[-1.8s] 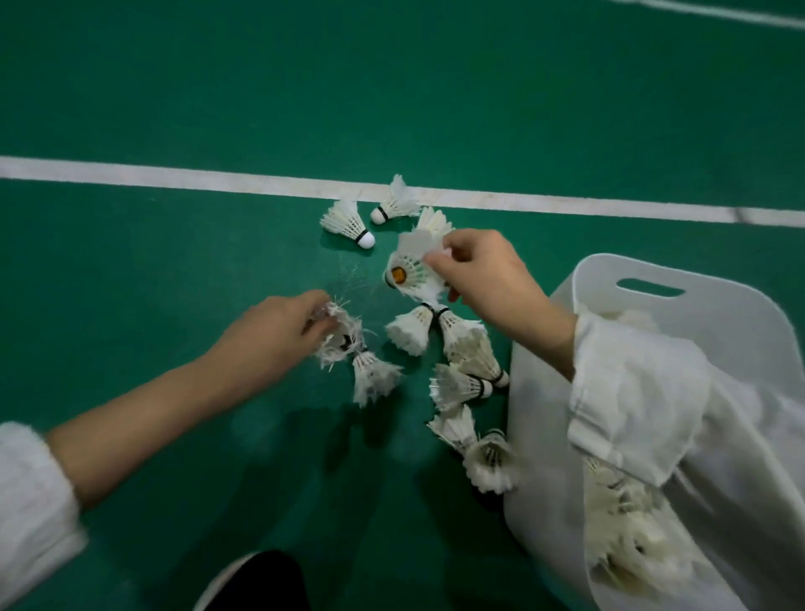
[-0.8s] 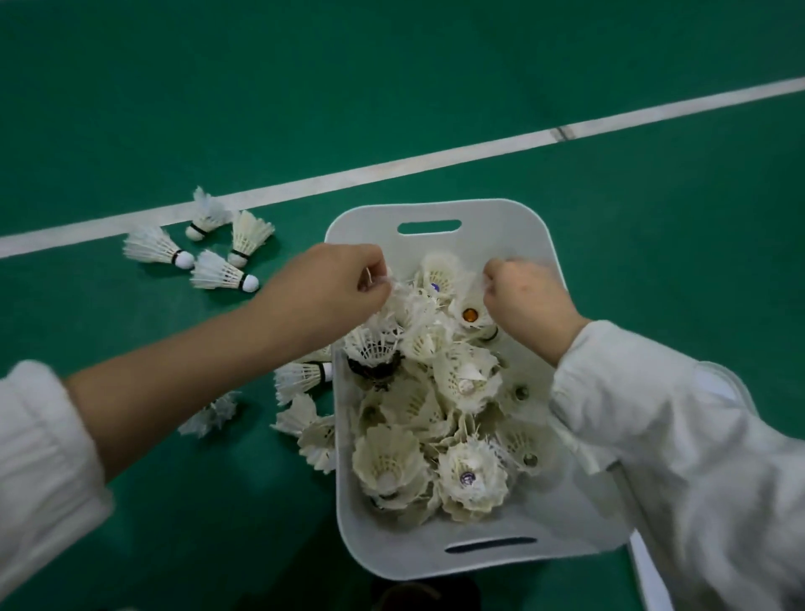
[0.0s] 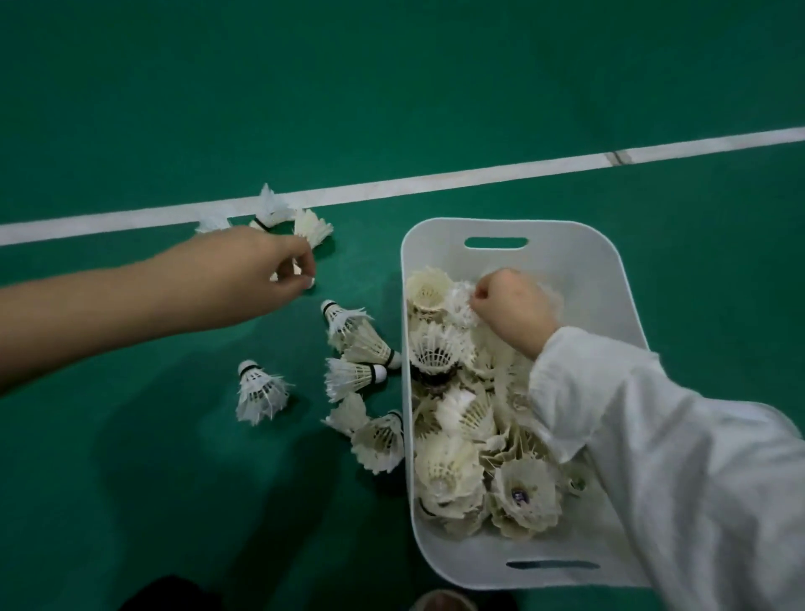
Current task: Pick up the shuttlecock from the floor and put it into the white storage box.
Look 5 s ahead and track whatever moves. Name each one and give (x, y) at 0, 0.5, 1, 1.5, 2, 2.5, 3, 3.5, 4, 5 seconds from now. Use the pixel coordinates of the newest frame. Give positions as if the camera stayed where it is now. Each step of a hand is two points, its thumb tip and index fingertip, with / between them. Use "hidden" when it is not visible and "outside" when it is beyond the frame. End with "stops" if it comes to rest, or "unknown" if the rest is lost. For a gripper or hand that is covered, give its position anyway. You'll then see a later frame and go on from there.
ragged white shuttlecock: (259, 392) (259, 392) (257, 376) (302, 286) (273, 278) (273, 262) (572, 243) (552, 248) (537, 279) (543, 280)
white feather shuttlecock: (213, 226) (213, 226) (213, 226) (213, 226) (213, 226) (226, 254) (449, 225) (488, 271) (491, 289) hidden
white feather shuttlecock: (280, 268) (280, 268) (280, 268) (284, 270) (213, 275) (216, 313) (354, 324) (455, 352) (458, 339) (463, 313)
left hand: (313, 279)/(315, 278) (248, 371)/(241, 349) (224, 358)/(205, 378) (271, 265)/(268, 261) (185, 228)/(166, 209) (216, 273)/(217, 275) (439, 253)/(426, 256) (488, 298)/(475, 304) (488, 314)/(476, 318) (461, 336)/(463, 331)
right hand: (479, 295)/(480, 314) (319, 316)/(315, 312) (244, 361)/(261, 367) (312, 273)/(304, 261) (271, 269)/(272, 286) (261, 274)/(271, 280) (564, 277)/(562, 280) (573, 272)/(566, 278) (563, 307)/(540, 288) (573, 305)/(556, 294)

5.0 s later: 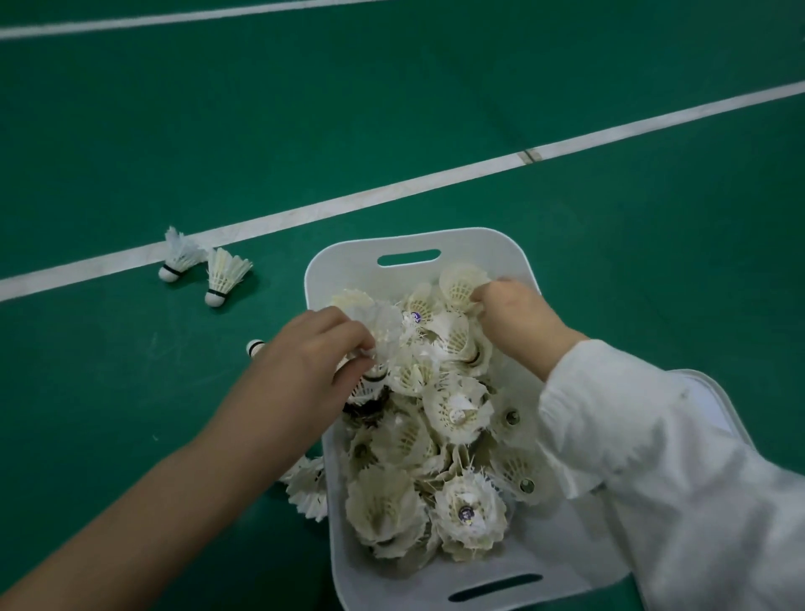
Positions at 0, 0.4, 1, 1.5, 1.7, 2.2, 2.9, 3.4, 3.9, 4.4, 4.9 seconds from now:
white feather shuttlecock: (375, 338) (414, 324) (410, 293) (403, 296) (403, 296) hidden hidden hidden hidden hidden hidden
white feather shuttlecock: (281, 418) (281, 418) (281, 418) (281, 418) (282, 417) (187, 476) (180, 580) (117, 467) (339, 438) (373, 452) (433, 411)
cream feather shuttlecock: (301, 386) (301, 386) (301, 386) (301, 386) (287, 381) (247, 370) (211, 395) (441, 315) (501, 359) (508, 368) (518, 381)
off-white feather shuttlecock: (281, 467) (281, 467) (281, 467) (281, 467) (281, 467) (281, 467) (233, 472) (270, 359) (428, 358) (437, 399) (510, 303)
frayed white shuttlecock: (270, 360) (270, 360) (270, 360) (270, 360) (270, 360) (232, 336) (217, 355) stops
left hand: (371, 363)/(372, 358) (397, 356)/(410, 337) (240, 348)/(253, 345) (259, 417)/(246, 424) (261, 418)/(260, 428) (155, 441)/(155, 426) (203, 486)/(210, 490) (217, 362)/(221, 360) (424, 347)/(421, 345) (467, 358)/(461, 356) (485, 337)/(469, 311)
right hand: (494, 307)/(479, 298) (434, 326)/(434, 329) (433, 302)/(427, 295) (263, 374)/(251, 374) (264, 381)/(254, 371) (244, 380)/(247, 380) (197, 406)/(202, 403) (453, 337)/(449, 335) (540, 389)/(531, 398) (493, 366)/(484, 349) (504, 325)/(503, 325)

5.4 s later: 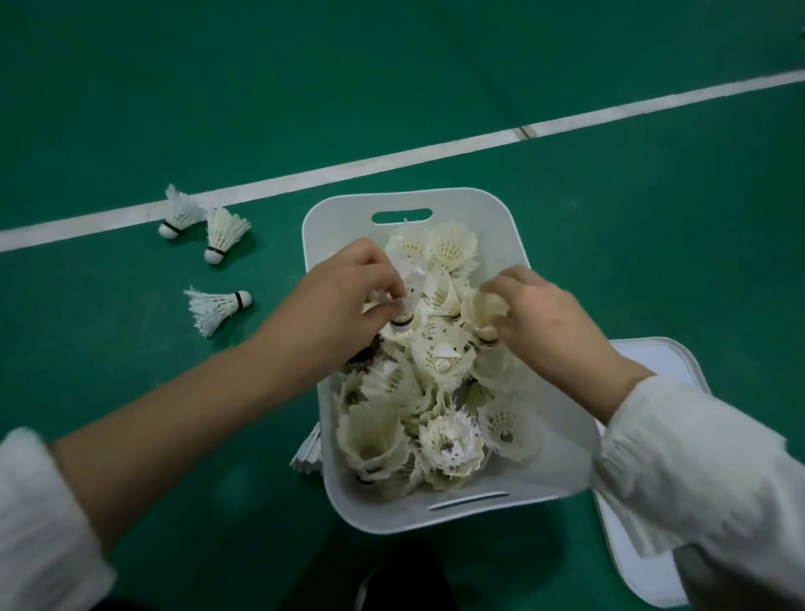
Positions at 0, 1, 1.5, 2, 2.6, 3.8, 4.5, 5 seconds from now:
white feather shuttlecock: (309, 451) (309, 451) (288, 411) (246, 291) (243, 264) (481, 312) stops
frayed white shuttlecock: (216, 309) (216, 309) (216, 309) (216, 308) (218, 315) (422, 310) (480, 369) hidden
left hand: (405, 308)/(406, 306) (283, 441)/(300, 410) (254, 399)/(243, 417) (146, 283)/(158, 293) (165, 297)/(162, 298) (412, 333)/(417, 324) (416, 319)/(420, 311) (284, 293)/(293, 289)
right hand: (495, 309)/(480, 287) (469, 404)/(459, 386) (208, 423)/(203, 398) (231, 293)/(234, 295) (226, 257)/(234, 264) (495, 335)/(487, 337) (505, 387)/(501, 382) (380, 262)/(367, 256)

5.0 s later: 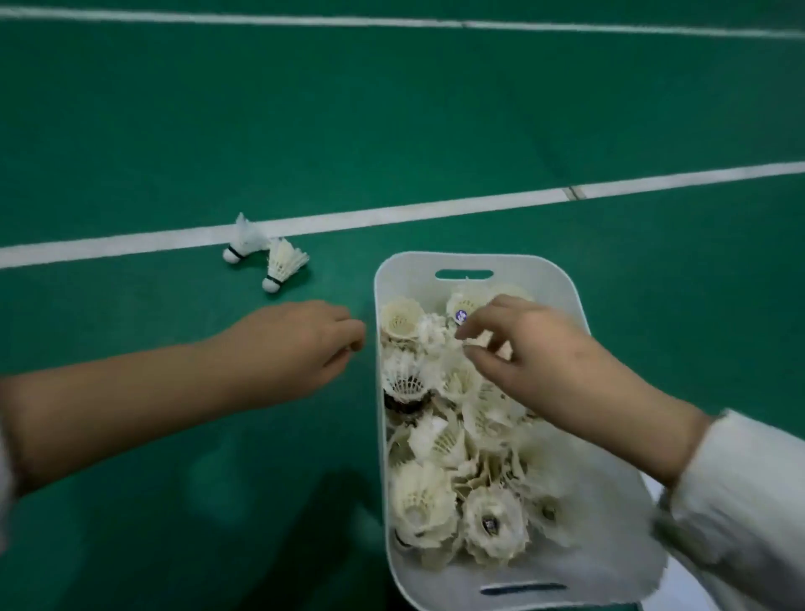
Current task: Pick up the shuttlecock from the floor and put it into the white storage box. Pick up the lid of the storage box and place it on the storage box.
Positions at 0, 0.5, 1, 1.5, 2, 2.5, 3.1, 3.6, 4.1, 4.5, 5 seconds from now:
bluish-white ragged shuttlecock: (244, 239) (250, 238) (240, 250) (352, 288) (436, 407) (438, 400) (443, 432) hidden hidden hidden hidden
cream feather shuttlecock: (283, 263) (279, 263) (279, 298) (421, 286) (502, 434) (486, 479) (461, 480) hidden hidden hidden hidden
white storage box lid: (679, 573) (679, 573) (679, 573) (679, 573) (679, 573) (679, 573) (679, 573) (679, 573) (719, 553) (786, 333) (494, 184)
left hand: (357, 348)/(362, 343) (211, 244)/(230, 208) (220, 256)/(214, 255) (333, 286)/(321, 289) (435, 443)/(429, 445) (421, 426)/(438, 432) (454, 454)/(449, 443) (652, 417)/(630, 388) (645, 474)/(584, 452) (631, 372)/(631, 358) (328, 190)/(342, 216)
right hand: (463, 337)/(446, 326) (267, 262)/(279, 235) (267, 282)/(280, 284) (408, 300)/(411, 308) (515, 493)/(504, 486) (506, 529)/(489, 514) (472, 523)/(464, 510) (685, 481)/(692, 458) (636, 515)/(641, 479) (745, 335)/(725, 266) (653, 171)/(685, 45)

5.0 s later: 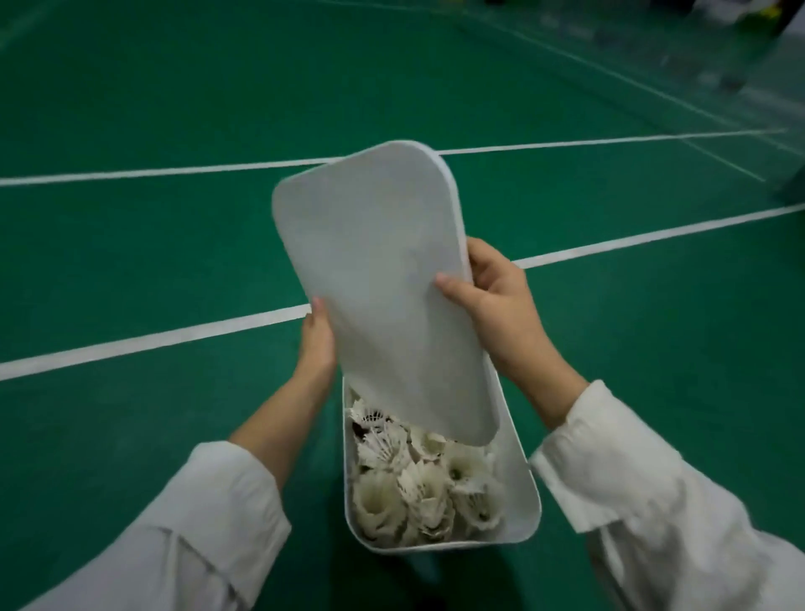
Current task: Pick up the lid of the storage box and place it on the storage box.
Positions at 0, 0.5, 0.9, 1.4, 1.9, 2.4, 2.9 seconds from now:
white storage box lid: (390, 290) (442, 406) (432, 432) (431, 430) (431, 435) (432, 433) (425, 431)
left hand: (319, 293)/(327, 305) (362, 387)/(369, 400) (359, 428)/(355, 409) (356, 335)/(352, 336) (355, 326)/(360, 333) (382, 366)/(370, 343) (396, 420)/(382, 388)
right hand: (434, 284)/(428, 251) (500, 361)/(497, 347) (482, 384)/(479, 372) (480, 339)/(470, 345) (471, 328)/(463, 333) (478, 338)/(476, 328) (464, 427)/(468, 401)

